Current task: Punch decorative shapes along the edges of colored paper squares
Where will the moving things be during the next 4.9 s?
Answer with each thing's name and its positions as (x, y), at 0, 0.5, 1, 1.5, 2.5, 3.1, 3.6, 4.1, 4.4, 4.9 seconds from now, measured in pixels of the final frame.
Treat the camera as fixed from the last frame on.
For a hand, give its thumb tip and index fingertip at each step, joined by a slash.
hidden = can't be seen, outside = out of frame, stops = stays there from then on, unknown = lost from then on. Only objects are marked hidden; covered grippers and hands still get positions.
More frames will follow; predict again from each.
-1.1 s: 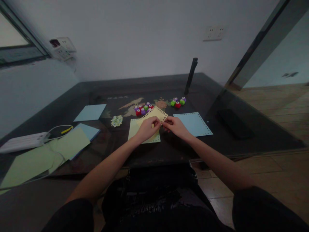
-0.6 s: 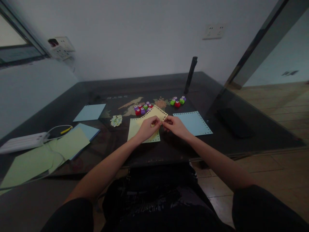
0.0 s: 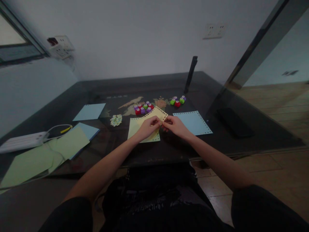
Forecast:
yellow paper square with punched edges: (154, 115) (156, 114) (159, 115) (174, 101) (169, 101) (167, 100) (166, 101) (173, 110) (177, 109) (193, 112)
left hand: (161, 123)/(160, 126) (160, 122)/(160, 125) (159, 120)/(158, 122) (161, 120)/(161, 121) (156, 102)/(160, 106) (157, 105)/(158, 105) (158, 106)/(158, 106) (160, 109)/(160, 114) (161, 108)/(159, 114) (178, 108)/(174, 101)
right hand: (160, 124)/(162, 124) (161, 122)/(163, 123) (163, 120)/(163, 120) (186, 102)/(185, 102) (184, 104)/(182, 104) (176, 109)/(178, 113) (179, 109)/(179, 107) (185, 104)/(185, 105) (189, 102)/(188, 102) (202, 106)/(204, 100)

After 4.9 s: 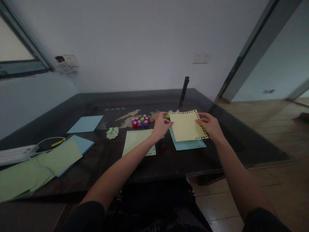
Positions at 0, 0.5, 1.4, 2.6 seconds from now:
yellow paper square with punched edges: (187, 126) (187, 137) stops
left hand: (173, 122)/(169, 115) (173, 133)/(174, 134) (174, 136)/(175, 134) (175, 136)/(175, 134)
right hand: (195, 120)/(197, 115) (193, 131)/(192, 127) (193, 131)/(191, 128) (194, 132)/(193, 131)

